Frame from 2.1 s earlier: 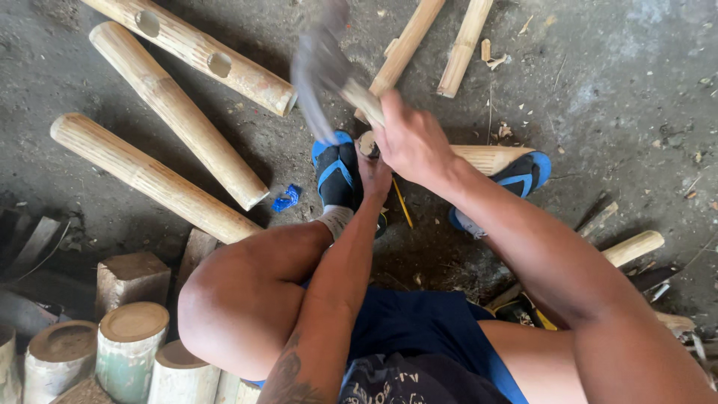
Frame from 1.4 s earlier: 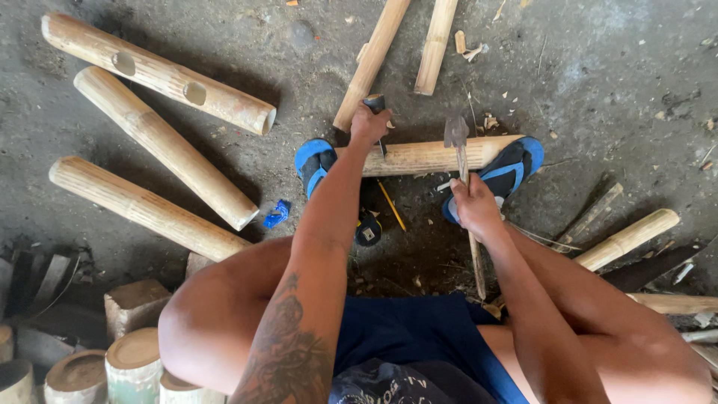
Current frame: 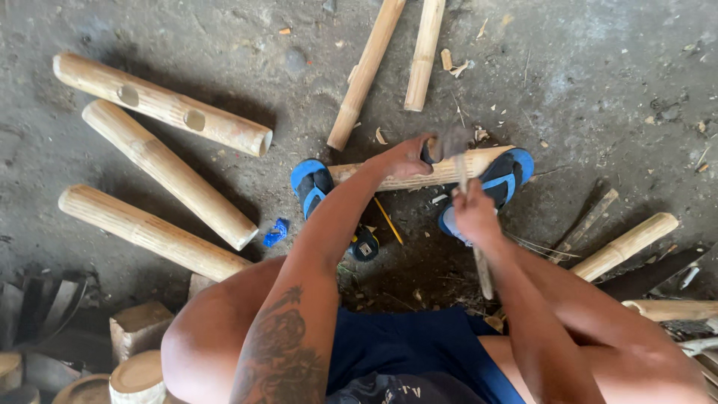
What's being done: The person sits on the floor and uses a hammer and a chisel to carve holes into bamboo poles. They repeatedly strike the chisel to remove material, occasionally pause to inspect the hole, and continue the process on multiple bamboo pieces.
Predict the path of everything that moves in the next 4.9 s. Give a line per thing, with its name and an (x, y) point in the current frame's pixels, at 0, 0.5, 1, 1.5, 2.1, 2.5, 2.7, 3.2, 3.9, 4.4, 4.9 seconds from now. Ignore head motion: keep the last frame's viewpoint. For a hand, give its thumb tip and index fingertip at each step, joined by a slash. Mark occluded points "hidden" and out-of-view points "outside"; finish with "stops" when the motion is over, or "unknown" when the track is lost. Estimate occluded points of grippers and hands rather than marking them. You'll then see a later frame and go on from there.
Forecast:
claw hammer with wooden handle: (462, 175) (475, 176) (474, 171) (459, 176) (465, 187) (449, 191) (444, 192) (450, 185) (389, 136) (362, 153) (441, 165)
chisel with dark handle: (425, 151) (429, 157) (425, 158) (424, 164) (409, 168) (340, 144) (347, 147) (362, 145) (357, 168) (357, 166) (393, 134)
left hand: (430, 173)/(440, 139) (430, 174)/(439, 144) (421, 176)/(432, 153) (420, 181)/(429, 155) (418, 176)/(418, 155) (353, 142)/(333, 129) (362, 144)/(347, 132) (382, 151)/(367, 136) (379, 170)/(370, 154) (377, 166)/(371, 155) (403, 141)/(383, 121)
right hand: (461, 187)/(470, 185) (469, 190)/(475, 189) (473, 188)/(477, 184) (451, 191)/(457, 188) (457, 205)/(459, 202) (440, 210)/(444, 210) (436, 211)/(441, 210) (440, 204)/(444, 204) (408, 162)/(405, 145) (384, 162)/(382, 153) (441, 189)/(444, 183)

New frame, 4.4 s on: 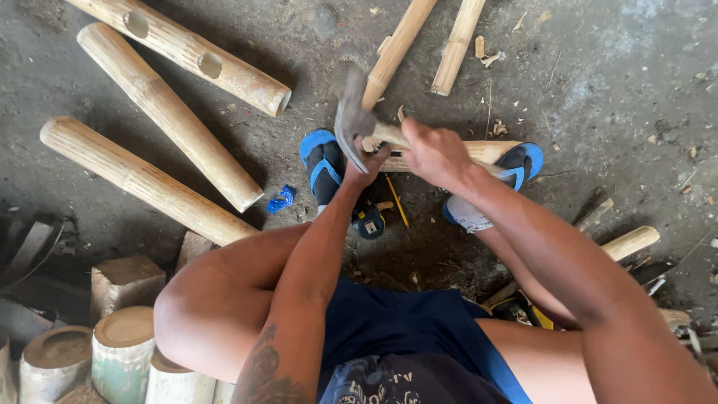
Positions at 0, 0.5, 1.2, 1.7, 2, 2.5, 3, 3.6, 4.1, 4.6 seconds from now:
claw hammer with wooden handle: (387, 132) (460, 156) (467, 181) (480, 176) (472, 157) (454, 183) (453, 175) (445, 165) (385, 138) (395, 142)
chisel with dark handle: (370, 146) (411, 119) (417, 115) (429, 147) (433, 136) (389, 135) (367, 142) (376, 142) (367, 148) (375, 153)
left hand: (391, 148)/(387, 136) (419, 128)/(402, 103) (439, 123)/(430, 100) (436, 156)/(439, 132) (442, 156)/(445, 125) (409, 142)/(398, 120) (385, 148)/(368, 128) (390, 151)/(372, 132) (387, 146)/(365, 132) (392, 154)/(372, 138)
right hand: (408, 145)/(408, 135) (456, 180)/(460, 175) (460, 205)/(461, 201) (472, 198)/(474, 194) (473, 182)/(480, 173) (448, 199)/(454, 192) (447, 195)/(450, 191) (441, 185)/(445, 180) (410, 150)/(410, 141) (418, 156)/(415, 145)

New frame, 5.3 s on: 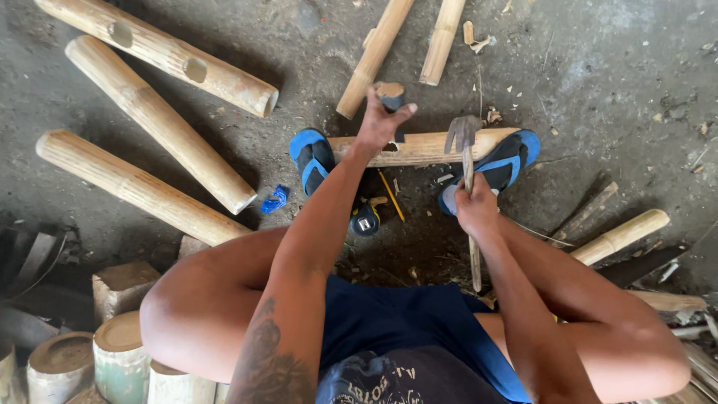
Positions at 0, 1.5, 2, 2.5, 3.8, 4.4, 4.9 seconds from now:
claw hammer with wooden handle: (468, 166) (475, 150) (474, 157) (456, 148) (417, 110) (445, 100) (420, 101)
chisel with dark handle: (392, 105) (433, 135) (422, 145) (355, 91) (389, 110) (391, 106) (384, 119)
left hand: (413, 110)/(394, 86) (432, 156)/(443, 125) (419, 166)/(429, 136) (373, 85)/(359, 73) (404, 125)/(403, 111) (404, 116)/(403, 93) (397, 127)/(392, 104)
right hand: (463, 190)/(463, 186) (473, 176)/(478, 168) (465, 178)/(470, 171) (451, 169)/(454, 164) (429, 129)/(435, 116) (446, 122)/(448, 116) (427, 132)/(435, 115)

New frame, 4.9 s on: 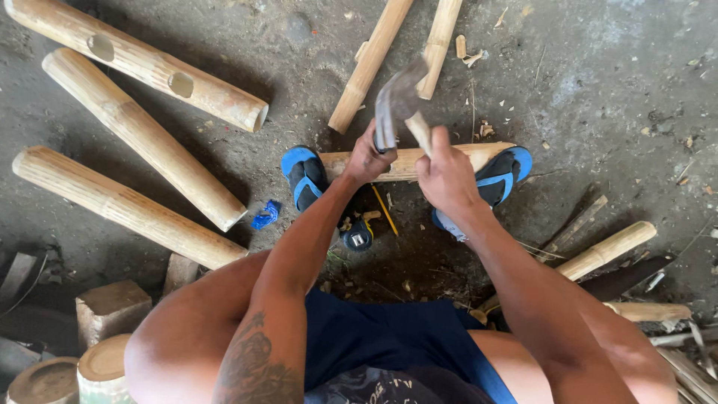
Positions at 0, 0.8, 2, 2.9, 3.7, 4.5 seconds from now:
claw hammer with wooden handle: (418, 129) (429, 139) (400, 151) (417, 142) (426, 145) (433, 117)
chisel with dark handle: (381, 141) (382, 129) (374, 146) (362, 144) (385, 142) (376, 122)
left hand: (394, 150)/(389, 126) (402, 145)/(389, 113) (394, 154)/(387, 128) (378, 146)/(368, 129) (393, 158)/(375, 131) (396, 120)/(388, 111)
right hand: (426, 160)/(434, 143) (434, 167)/(441, 153) (410, 169)/(420, 154) (426, 170)/(431, 159) (434, 172)/(442, 158) (439, 145)/(444, 135)

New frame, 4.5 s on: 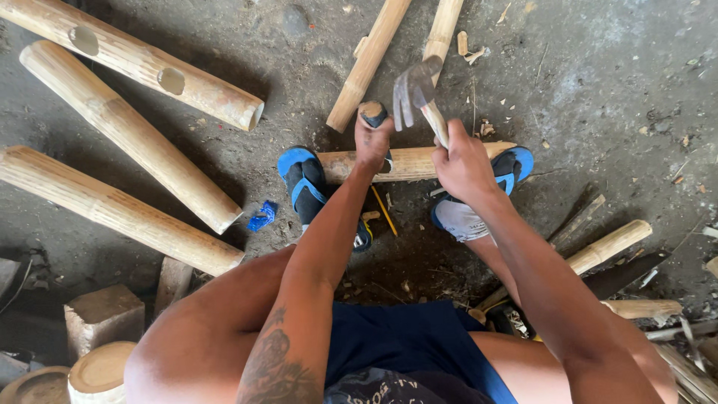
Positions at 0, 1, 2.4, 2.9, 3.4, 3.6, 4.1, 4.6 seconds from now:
claw hammer with wooden handle: (434, 118) (436, 120) (434, 150) (451, 149) (421, 153) (437, 137) (442, 148) (447, 147)
chisel with dark handle: (374, 121) (371, 126) (367, 139) (389, 134) (393, 144) (391, 144) (391, 130) (400, 144)
left hand: (394, 120)/(386, 110) (386, 121)/(377, 112) (389, 143)/(376, 125) (405, 146)/(404, 132) (408, 153)/(408, 133) (406, 159)/(407, 137) (408, 141)/(401, 117) (419, 158)/(419, 138)
right hand: (440, 146)/(445, 136) (446, 146)/(455, 135) (442, 182)/(453, 168) (454, 176)/(463, 167) (435, 179)/(445, 162) (440, 169)/(450, 155) (447, 176)/(456, 165) (451, 172)/(459, 164)

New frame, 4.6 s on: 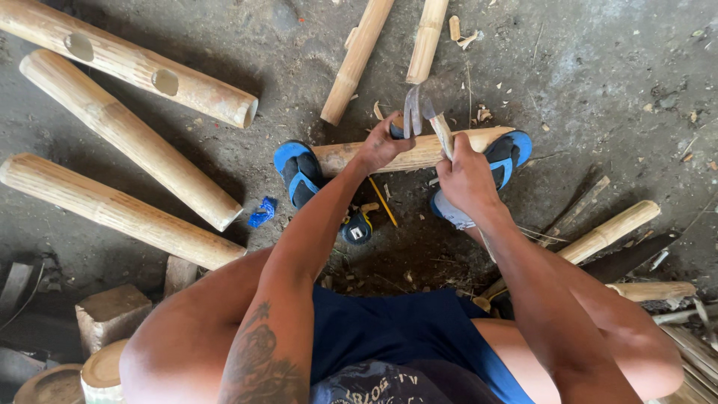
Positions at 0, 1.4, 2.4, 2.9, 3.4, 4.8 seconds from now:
claw hammer with wooden handle: (441, 130) (428, 134) (400, 127) (439, 135) (417, 155) (440, 211)
chisel with dark handle: (396, 130) (353, 128) (378, 135) (389, 120) (366, 125) (393, 186)
left hand: (416, 144)/(415, 123) (368, 126)/(364, 122) (395, 141)/(391, 131) (411, 127)/(396, 106) (352, 108)/(368, 105) (390, 206)/(411, 179)
right hand: (446, 156)/(454, 148) (432, 158)/(439, 153) (415, 153)/(421, 139) (447, 160)/(453, 150) (425, 175)/(434, 161) (435, 224)/(441, 221)

